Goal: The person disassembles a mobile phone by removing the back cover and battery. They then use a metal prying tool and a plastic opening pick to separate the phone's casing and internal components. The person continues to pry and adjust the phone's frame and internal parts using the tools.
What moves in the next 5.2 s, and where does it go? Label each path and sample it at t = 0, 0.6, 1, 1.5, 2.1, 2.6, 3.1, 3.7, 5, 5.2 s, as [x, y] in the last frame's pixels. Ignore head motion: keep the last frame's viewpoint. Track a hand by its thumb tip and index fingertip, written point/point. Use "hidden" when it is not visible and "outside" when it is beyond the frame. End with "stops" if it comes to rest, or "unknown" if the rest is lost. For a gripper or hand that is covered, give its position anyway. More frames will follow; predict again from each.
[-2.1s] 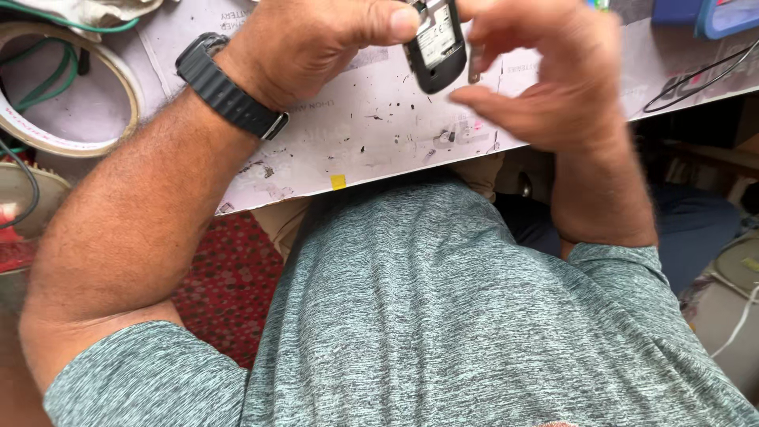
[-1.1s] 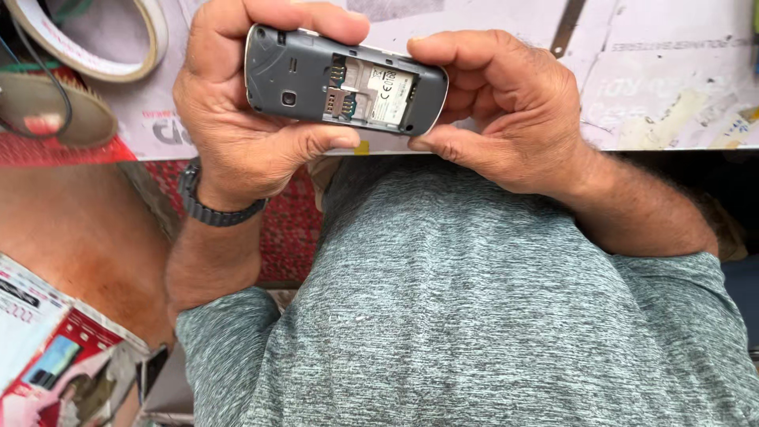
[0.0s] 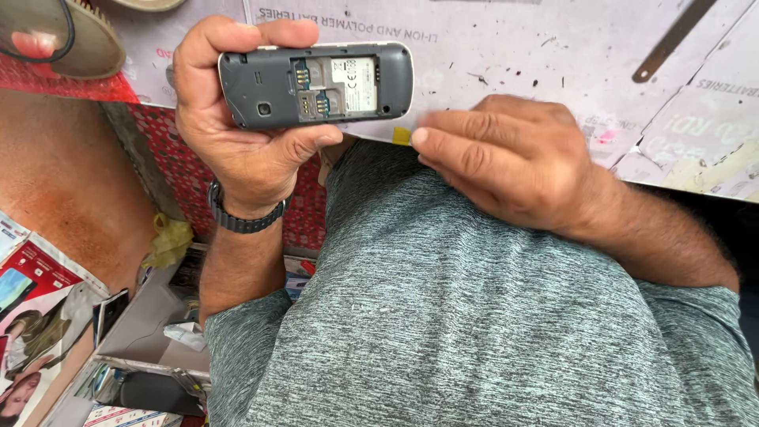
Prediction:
grey and white mobile phone: [317, 85] [322, 92] [322, 90] [322, 96] [329, 123] [378, 134] [379, 153] [405, 151] [424, 119] [423, 116]
left hand: [341, 136]/[248, 38] [343, 138]/[258, 46] [345, 134]/[260, 42] [342, 138]/[259, 53] [337, 157]/[284, 107] [392, 174]/[343, 100] [361, 197]/[329, 118] [409, 178]/[369, 154] [391, 208]/[404, 99] [392, 206]/[409, 79]
right hand: [422, 162]/[415, 134] [415, 167]/[406, 121] [417, 166]/[409, 119] [419, 163]/[413, 112] [415, 160]/[411, 116] [400, 159]/[421, 92] [402, 166]/[415, 107] [395, 215]/[411, 70] [415, 173]/[404, 98] [410, 196]/[413, 90]

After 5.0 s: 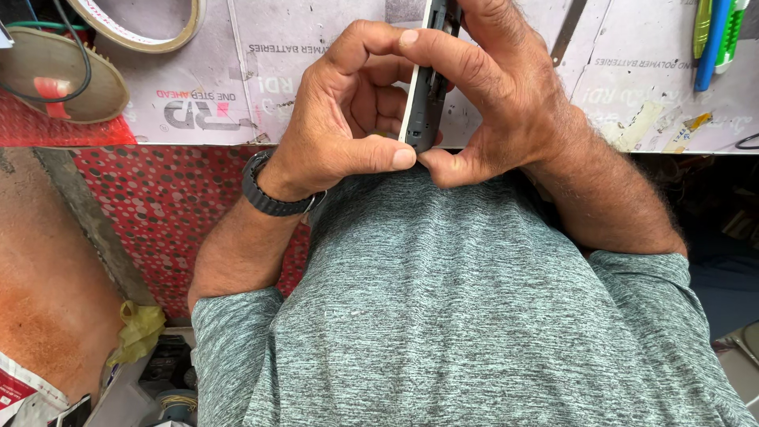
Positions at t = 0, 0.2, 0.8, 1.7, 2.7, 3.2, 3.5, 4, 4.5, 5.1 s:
grey and white mobile phone: [429, 69] [429, 67] [437, 55] [462, 63] [421, 52] [415, 54] [441, 42] [427, 38] [409, 48] [410, 46]
blue plastic opening pick: hidden hidden hidden hidden hidden hidden hidden outside [445, 122] [452, 109]
left hand: [412, 153]/[413, 52] [414, 149]/[416, 36] [416, 141]/[420, 32] [465, 103]/[464, 12] [428, 113]/outside [427, 116]/outside [449, 108]/outside [438, 99]/outside [402, 67]/outside [420, 74]/outside
right hand: [418, 142]/[417, 43] [416, 163]/[422, 38] [429, 140]/[432, 32] [452, 159]/[454, 34] unknown

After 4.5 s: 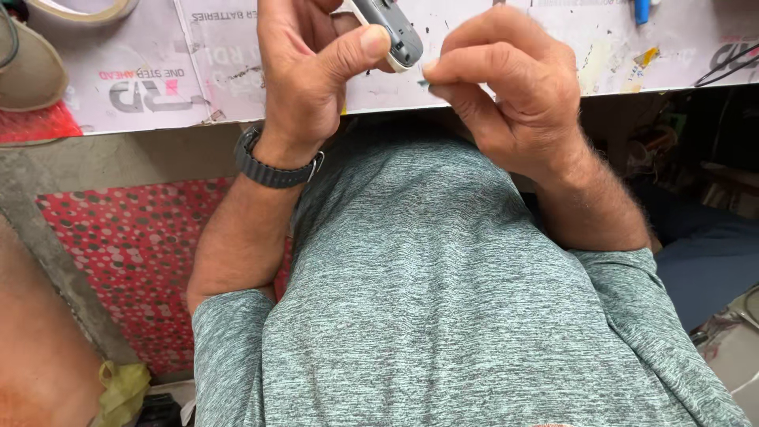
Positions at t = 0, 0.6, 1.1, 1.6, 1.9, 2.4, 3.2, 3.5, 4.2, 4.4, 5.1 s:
grey and white mobile phone: [379, 18] [380, 19] [394, 20] [403, 22] [406, 21] [403, 29] [407, 25] [409, 21] [404, 13] [397, 9] [405, 10]
blue plastic opening pick: [425, 83] [429, 72] [432, 59] [443, 52] [443, 47] [435, 63] [439, 60] [444, 50] [436, 30] [435, 38] [443, 42]
left hand: [375, 35]/outside [392, 49]/outside [408, 43]/outside [412, 43]/outside [417, 44]/outside [441, 71]/outside [446, 66]/outside [452, 63]/outside [456, 59]/outside [453, 60]/outside [455, 71]/outside
right hand: [427, 86]/[434, 66] [425, 78]/[443, 56] [427, 59]/[437, 48] [431, 55]/[445, 41] [439, 54]/[449, 38] [428, 67]/[439, 53] [434, 63]/[445, 54] [440, 54]/[452, 39] [438, 34]/[447, 20] [434, 41]/[446, 26] [440, 47]/[447, 33]

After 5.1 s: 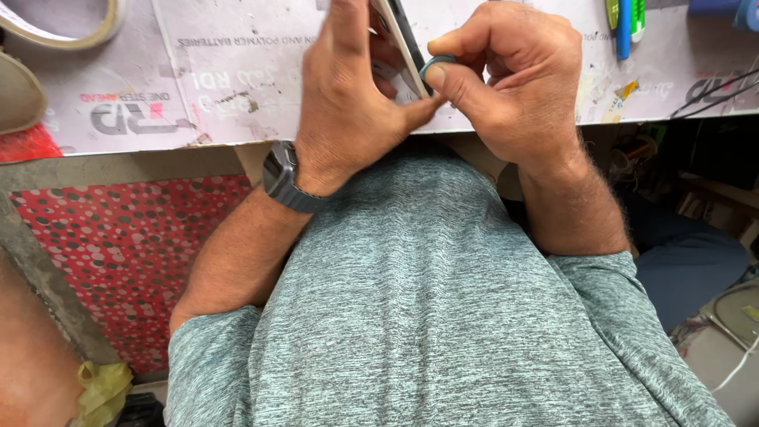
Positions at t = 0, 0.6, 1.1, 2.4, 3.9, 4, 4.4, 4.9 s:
grey and white mobile phone: [398, 28] [397, 37] [379, 39] [397, 44] [411, 61] [411, 60] [412, 52] [407, 43]
blue plastic opening pick: [436, 61] [434, 76] [445, 66] [435, 79] hidden [448, 59] [452, 77] [462, 72]
left hand: [447, 88]/outside [447, 89]/outside [420, 113]/outside [410, 124]/outside [407, 112]/[406, 47] [406, 113]/[400, 39] [430, 144]/outside [436, 111]/outside
right hand: [433, 66]/[441, 52] [429, 78]/[440, 67] [427, 81]/[432, 50] [406, 119]/[417, 66] unknown

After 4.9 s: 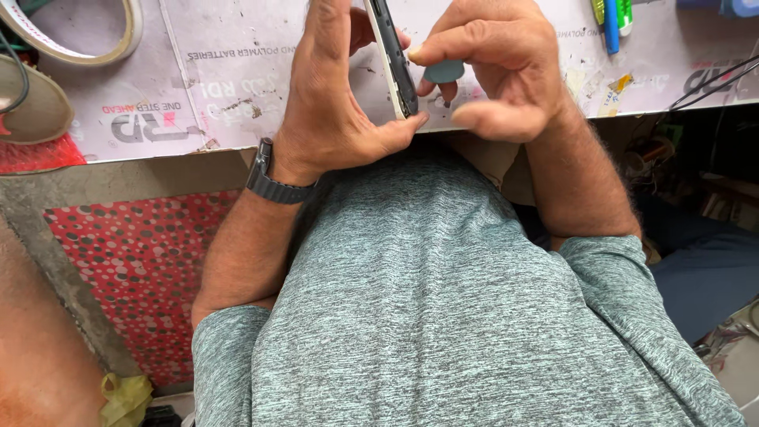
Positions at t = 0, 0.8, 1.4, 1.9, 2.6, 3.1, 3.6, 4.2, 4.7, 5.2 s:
grey and white mobile phone: [389, 47] [385, 30] [390, 36] [390, 34] [395, 38] [394, 32] [399, 34] [401, 34] [400, 33] [391, 38]
blue plastic opening pick: [444, 71] [413, 31] [402, 44] [401, 29] [402, 14] [407, 21] [405, 18] [408, 18] [408, 13] [431, 39]
left hand: [423, 111]/outside [422, 90]/outside [421, 89]/outside [427, 82]/outside [431, 88]/outside [413, 84]/outside [424, 88]/outside [428, 93]/outside [427, 90]/outside [438, 112]/outside
right hand: [451, 91]/[424, 52] [410, 38]/[421, 24] [407, 43]/[416, 31] [402, 30]/[415, 19] [407, 17]/[420, 5] [407, 21]/[419, 7] [411, 16]/[421, 14] [411, 16]/[424, 7] [414, 16]/[426, 10] [430, 17]/[426, 21]

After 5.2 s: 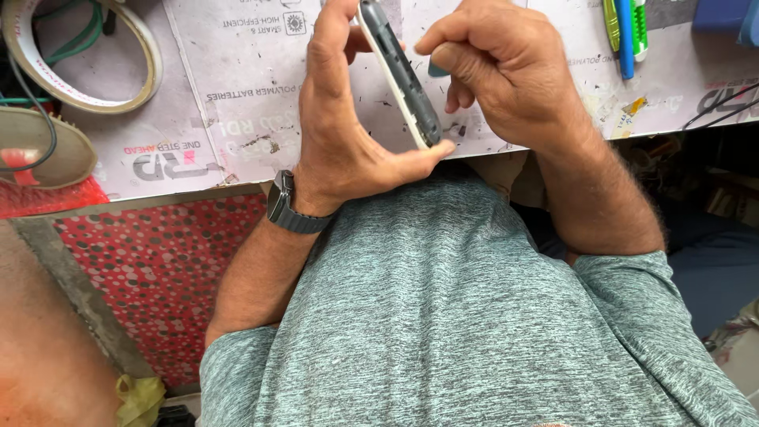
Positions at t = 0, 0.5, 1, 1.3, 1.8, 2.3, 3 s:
grey and white mobile phone: [397, 74] [409, 77] [411, 72] [414, 82] [413, 86] [415, 85] [409, 86]
blue plastic opening pick: [438, 69] [465, 72] [468, 109] [462, 105] [451, 96] [438, 86] [429, 80]
left hand: [446, 139]/[347, 12] [446, 146]/[365, 15] [431, 152]/[384, 7] [430, 148]/[390, 20] [429, 143]/[392, 21] [437, 133]/[390, 24] [435, 113]/[379, 19]
right hand: [436, 49]/[432, 52] [430, 101]/[419, 75] [426, 151]/[448, 137] [435, 145]/[444, 139] [463, 87]/[445, 80] [445, 88]/[448, 74] [438, 79]/[442, 71]

